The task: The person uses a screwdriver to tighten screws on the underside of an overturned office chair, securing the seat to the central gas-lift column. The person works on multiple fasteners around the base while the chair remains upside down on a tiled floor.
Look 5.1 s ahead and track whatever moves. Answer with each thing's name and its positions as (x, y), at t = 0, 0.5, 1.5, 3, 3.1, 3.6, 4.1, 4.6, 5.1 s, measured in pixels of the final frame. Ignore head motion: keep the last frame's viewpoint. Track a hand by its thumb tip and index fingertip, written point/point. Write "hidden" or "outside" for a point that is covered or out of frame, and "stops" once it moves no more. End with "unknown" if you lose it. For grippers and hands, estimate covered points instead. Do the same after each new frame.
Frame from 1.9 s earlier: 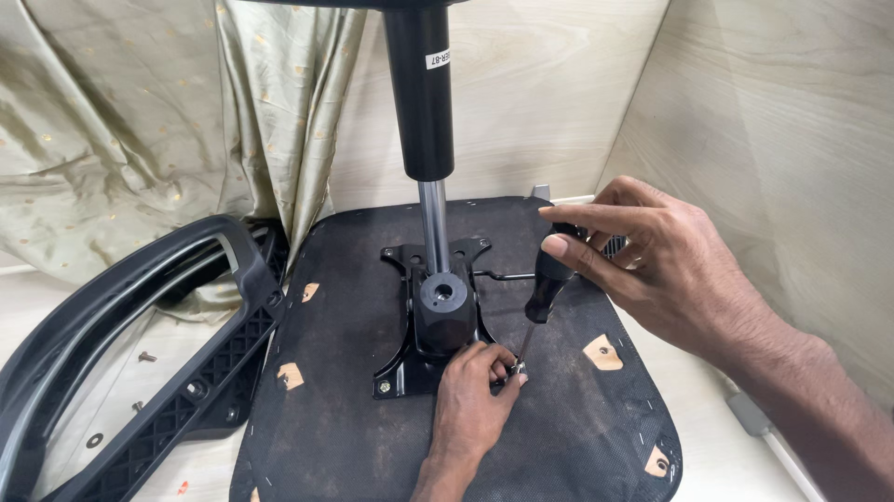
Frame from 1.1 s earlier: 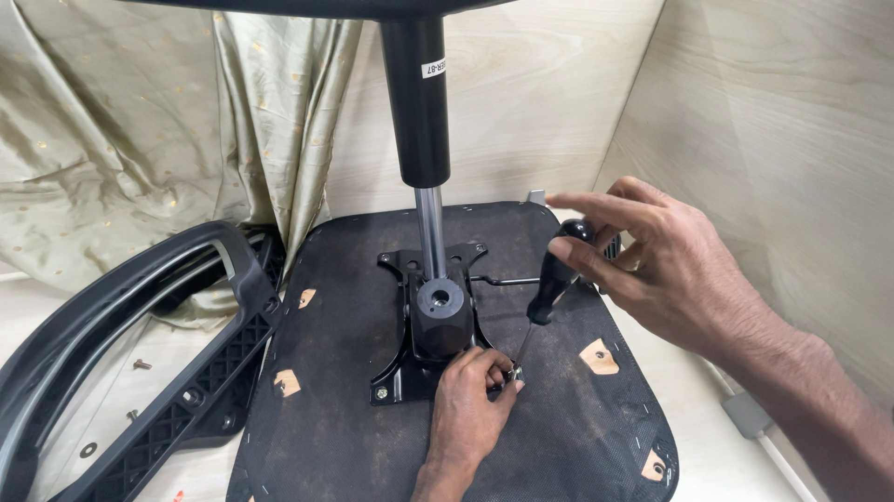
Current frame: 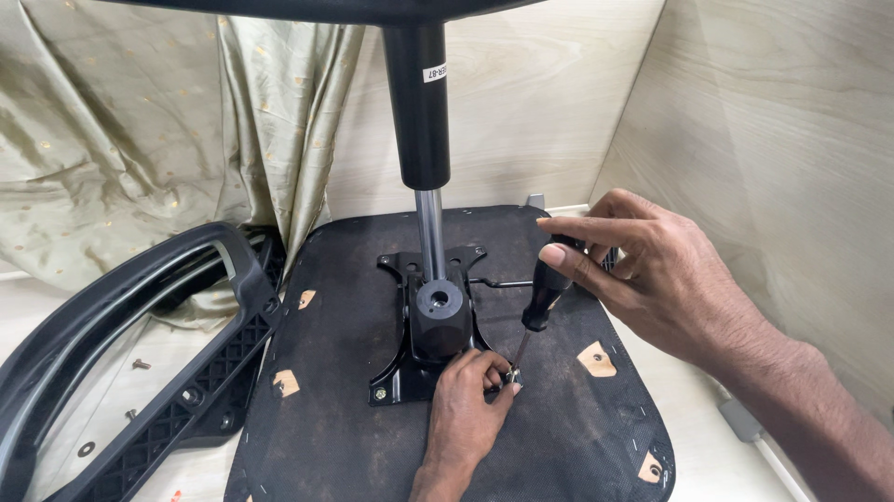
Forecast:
right hand: (556, 260)/(555, 240) (549, 260)/(544, 239) (544, 254)/(527, 220) (542, 260)/(526, 227) (533, 270)/(526, 240) (550, 260)/(520, 234) (529, 274)/(527, 244) (530, 271)/(527, 248) (539, 274)/(527, 254)

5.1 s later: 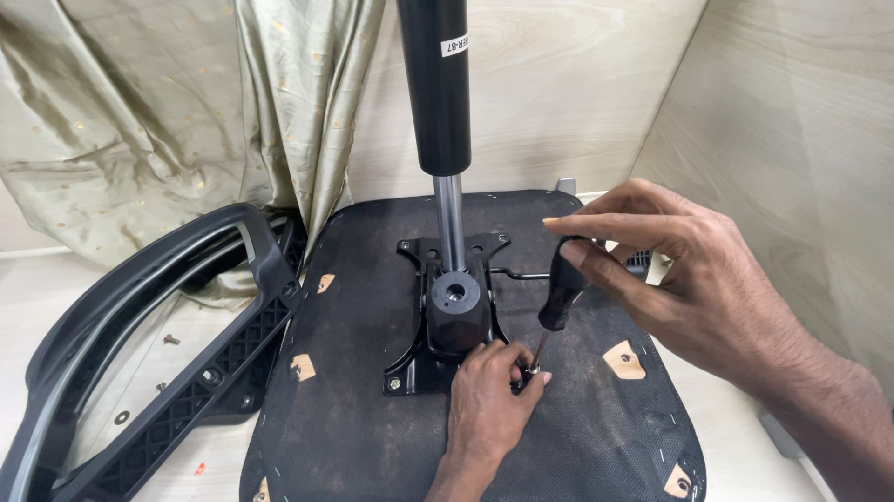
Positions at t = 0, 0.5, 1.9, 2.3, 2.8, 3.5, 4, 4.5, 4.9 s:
silver screw: (534, 370) (530, 369) (533, 367) (533, 367) (533, 369) (539, 372) (540, 379) (541, 390) (540, 389)
left hand: (546, 383)/(529, 375) (542, 377)/(526, 371) (544, 375)/(529, 369) (549, 379)/(529, 368) (544, 396)/(523, 363) (431, 387)/(392, 329) (424, 371)/(386, 331) (430, 387)/(393, 329) (433, 390)/(394, 333)
right hand: (571, 266)/(559, 243) (576, 267)/(547, 239) (578, 263)/(564, 236) (571, 264)/(555, 223) (562, 266)/(545, 220) (555, 263)/(524, 223) (548, 266)/(531, 236) (556, 285)/(552, 236) (563, 274)/(549, 237)

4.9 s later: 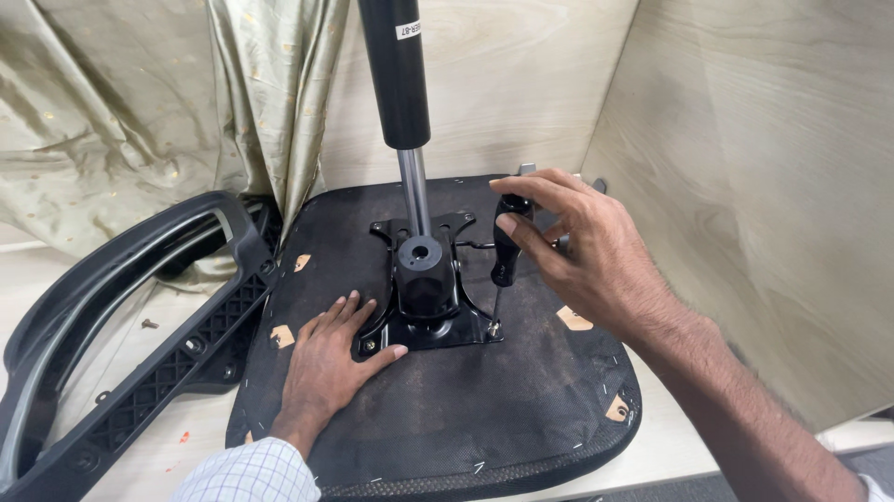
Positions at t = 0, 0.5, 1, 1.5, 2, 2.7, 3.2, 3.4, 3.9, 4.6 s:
left hand: (407, 354)/(370, 307) (407, 355)/(366, 309) (407, 354)/(364, 308) (407, 354)/(363, 309) (424, 354)/(367, 297) (482, 334)/(397, 284) stops
right hand: (510, 227)/(500, 198) (516, 212)/(514, 180) (522, 207)/(504, 174) (507, 223)/(496, 191) (497, 228)/(492, 195) (505, 225)/(505, 200) (515, 217)/(509, 192) (518, 208)/(498, 179) (506, 218)/(497, 189) (498, 221)/(491, 197)

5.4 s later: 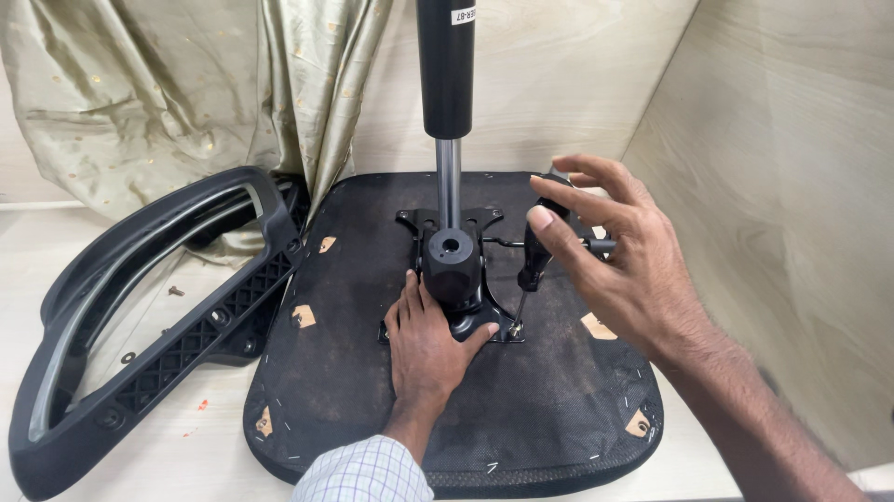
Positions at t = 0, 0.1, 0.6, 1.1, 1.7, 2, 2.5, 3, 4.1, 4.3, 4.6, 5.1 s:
left hand: (496, 330)/(423, 275) (497, 330)/(422, 275) (486, 325)/(422, 270) (483, 321)/(419, 269) (482, 313)/(419, 267) (482, 314)/(419, 266) unknown
right hand: (537, 221)/(536, 192) (541, 208)/(526, 184) (550, 199)/(552, 181) (547, 200)/(553, 185) (544, 202)/(547, 185) (534, 222)/(542, 203) (528, 219)/(536, 193) (545, 216)/(551, 196) (550, 207)/(551, 175) (554, 208)/(544, 180) (553, 212)/(551, 185) (547, 213)/(569, 201)

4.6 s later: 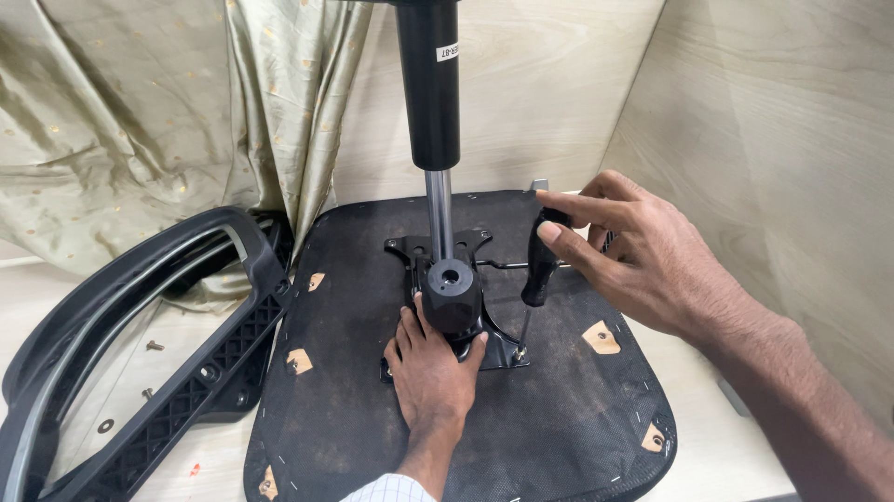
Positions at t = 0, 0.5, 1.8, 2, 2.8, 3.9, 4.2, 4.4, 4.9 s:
right hand: (553, 235)/(547, 207) (546, 236)/(565, 222) (551, 245)/(548, 218) (554, 237)/(545, 212) (541, 243)/(532, 212) (545, 244)/(531, 216) (532, 254)/(536, 224) (548, 246)/(540, 214) (541, 255)/(548, 225)

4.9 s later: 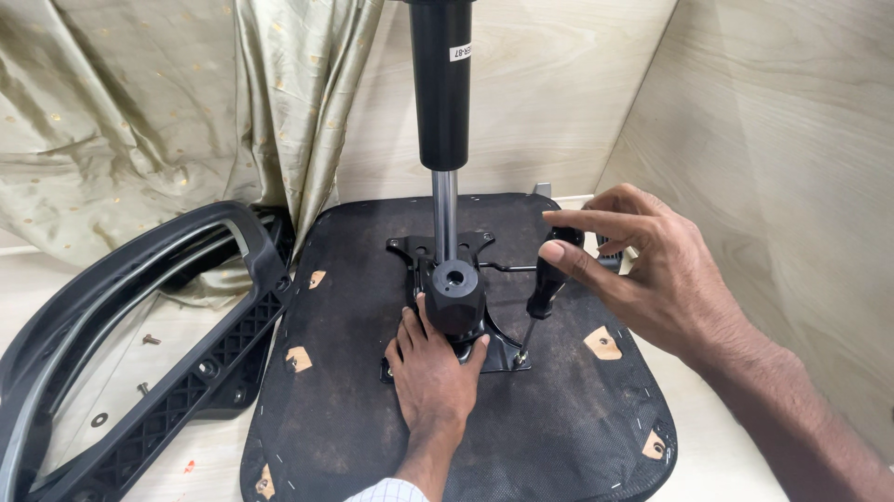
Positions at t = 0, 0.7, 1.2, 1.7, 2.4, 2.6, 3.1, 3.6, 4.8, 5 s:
right hand: (549, 258)/(555, 228) (561, 239)/(547, 221) (563, 239)/(554, 220) (543, 248)/(551, 222) (561, 232)/(545, 216) (551, 242)/(559, 222) (556, 245)/(561, 228) (556, 242)/(561, 223) (565, 250)/(566, 222) (551, 251)/(552, 227)

